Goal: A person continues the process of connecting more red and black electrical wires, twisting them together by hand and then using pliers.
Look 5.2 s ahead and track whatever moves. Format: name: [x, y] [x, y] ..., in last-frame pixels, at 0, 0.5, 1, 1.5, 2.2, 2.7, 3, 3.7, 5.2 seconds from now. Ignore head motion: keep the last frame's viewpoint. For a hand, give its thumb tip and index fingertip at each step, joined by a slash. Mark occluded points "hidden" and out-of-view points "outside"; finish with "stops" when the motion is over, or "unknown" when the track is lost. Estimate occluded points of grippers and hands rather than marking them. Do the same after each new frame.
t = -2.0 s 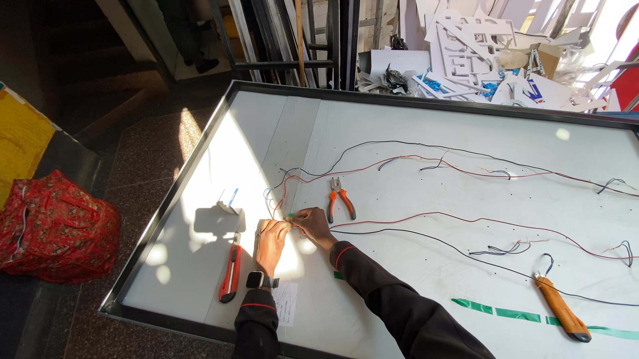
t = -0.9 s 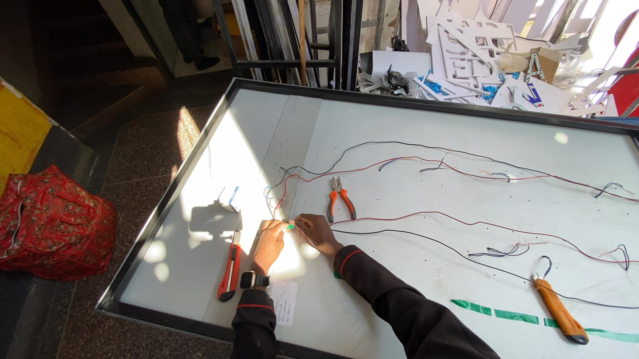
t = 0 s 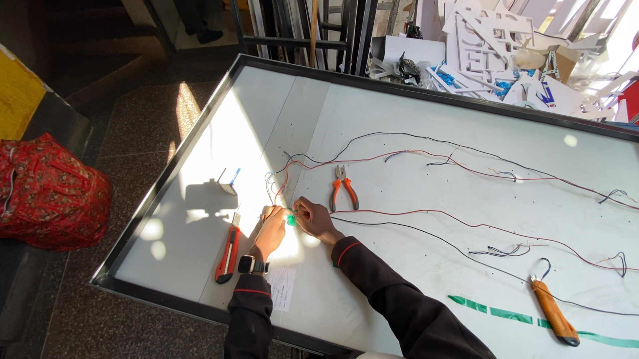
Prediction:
red and black wire pair: [429, 221] [428, 217] [414, 218] [414, 219] [414, 219] [416, 218] [419, 219] [422, 220] [433, 219]
left hand: [288, 216]/[297, 213] [289, 211]/[295, 212] [296, 215]/[291, 204] [294, 213]/[298, 212] [291, 212]/[295, 210] [296, 212]/[296, 213] [300, 213]/[295, 212] [292, 212]/[291, 206] [369, 283]/[366, 274]
right hand: [292, 216]/[287, 206] [285, 217]/[286, 217] [284, 208]/[287, 210] [289, 201]/[289, 203] [286, 212]/[287, 218] [287, 207]/[289, 214] [287, 209]/[291, 206] [289, 212]/[291, 218] [401, 241]/[393, 244]

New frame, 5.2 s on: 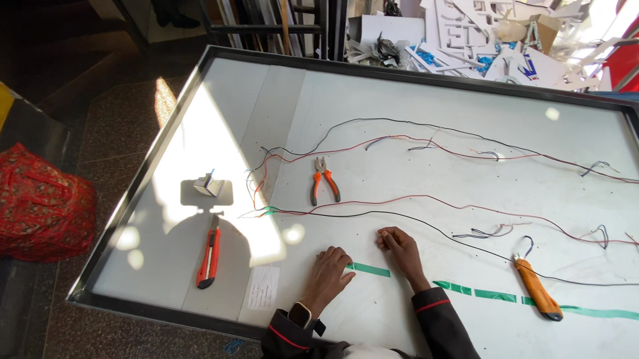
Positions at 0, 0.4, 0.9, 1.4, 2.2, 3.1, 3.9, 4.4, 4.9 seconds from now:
green tape piece: [363, 267] [361, 268] [356, 268] [357, 267] [340, 253] [342, 259] [338, 257] [341, 261] [345, 267]
left hand: [356, 278]/[351, 269] [353, 273]/[349, 268] [352, 276]/[344, 267] [343, 262]/[343, 264] [337, 256]/[336, 259] [335, 255]/[335, 260] [334, 254]/[333, 253] [336, 256]/[337, 256] [336, 258]/[335, 260]
right hand: [384, 234]/[377, 237] [380, 237]/[374, 241] [379, 235]/[373, 235] [372, 245]/[367, 245] [346, 256]/[343, 252] [344, 254]/[338, 260] [340, 251]/[341, 258] stops

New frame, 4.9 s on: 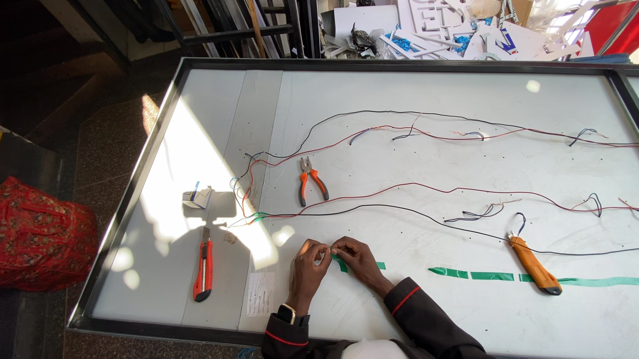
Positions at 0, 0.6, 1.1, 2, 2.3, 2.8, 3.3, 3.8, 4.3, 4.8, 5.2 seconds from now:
green tape piece: [339, 262] [339, 258] [339, 256] [337, 260] [335, 258] [335, 254] [328, 250] [274, 201] [249, 192] stops
red and black wire pair: [393, 127] [393, 127] [393, 127] [393, 127] [393, 127] [393, 127] [393, 127] [378, 128] [366, 131] stops
left hand: [330, 254]/[329, 257] [292, 246]/[290, 242] [334, 255]/[333, 253] [332, 259]/[329, 261] [325, 253]/[325, 253] [318, 250]/[315, 245] [318, 241]/[320, 242] [248, 188]/[242, 185] [238, 182]/[242, 179] [236, 190]/[229, 183] [236, 191]/[234, 182]
right hand: [332, 252]/[330, 256] [336, 252]/[336, 258] [335, 251]/[333, 254] [330, 257]/[329, 260] [329, 253]/[329, 258] [334, 251]/[332, 251] [330, 236]/[312, 248] [261, 197]/[264, 198] [235, 187]/[236, 188] [232, 194]/[231, 195] [232, 194]/[234, 195]

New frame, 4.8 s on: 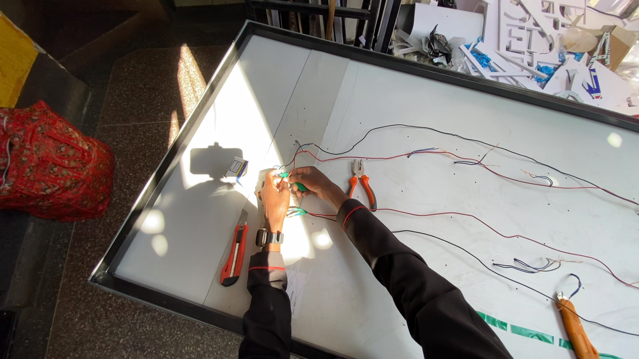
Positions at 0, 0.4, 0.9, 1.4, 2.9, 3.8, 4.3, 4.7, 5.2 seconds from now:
green tape piece: [295, 182] [296, 183] [299, 188] [306, 190] [292, 173] [290, 169] [298, 180] [305, 179] [297, 171]
left hand: [286, 177]/[279, 168] [286, 179]/[285, 169] [285, 179]/[285, 177] [292, 180]/[290, 181] [296, 179]/[298, 178] [300, 176]/[298, 182] [294, 176]/[302, 179] [299, 177]/[303, 176] [299, 178]/[297, 174]
right hand: [282, 182]/[281, 182] [283, 182]/[283, 183] [283, 186]/[283, 186] [286, 178]/[292, 188] [290, 170]/[286, 167] [285, 169]/[281, 161] [294, 174]/[291, 172] [296, 175]/[290, 175] [286, 169]/[287, 166]

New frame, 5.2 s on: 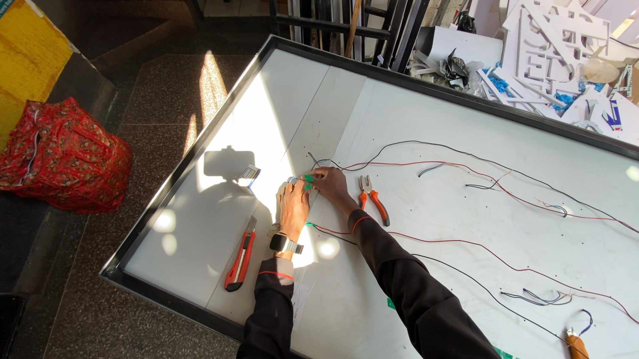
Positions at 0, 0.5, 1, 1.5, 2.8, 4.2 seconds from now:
green tape piece: [308, 182] [306, 179] [311, 188] [310, 200] [315, 194] [315, 192]
red and black wire pair: [453, 164] [455, 164] [454, 164] [460, 169] [466, 167] [468, 166]
left hand: [309, 188]/[308, 184] [313, 187]/[308, 193] [308, 190]/[312, 195] [307, 187]/[313, 195] [311, 189]/[316, 197] [310, 186]/[317, 189]
right hand: [298, 178]/[299, 175] [302, 178]/[300, 167] [316, 174]/[310, 160] [307, 197]/[306, 194] [313, 190]/[309, 181] [314, 191]/[312, 183]

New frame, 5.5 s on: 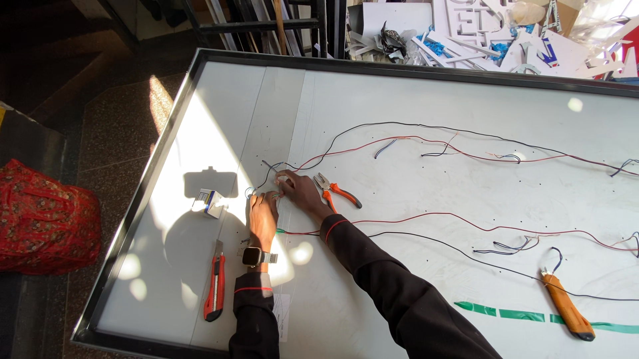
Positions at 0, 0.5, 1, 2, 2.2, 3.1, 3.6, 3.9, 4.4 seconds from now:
left hand: [280, 192]/[277, 195] [268, 192]/[277, 196] [273, 192]/[279, 194] [273, 194]/[279, 198] [272, 195]/[280, 200] [273, 197]/[277, 200] [277, 195]/[279, 198] [276, 195]/[277, 199] [273, 203]/[276, 190]
right hand: [272, 181]/[267, 176] [270, 201]/[270, 201] [265, 190]/[271, 194] [275, 204]/[272, 193] [275, 198]/[273, 199] [268, 194]/[264, 191] [267, 206]/[274, 199] [268, 198]/[272, 201] [279, 190]/[271, 177]

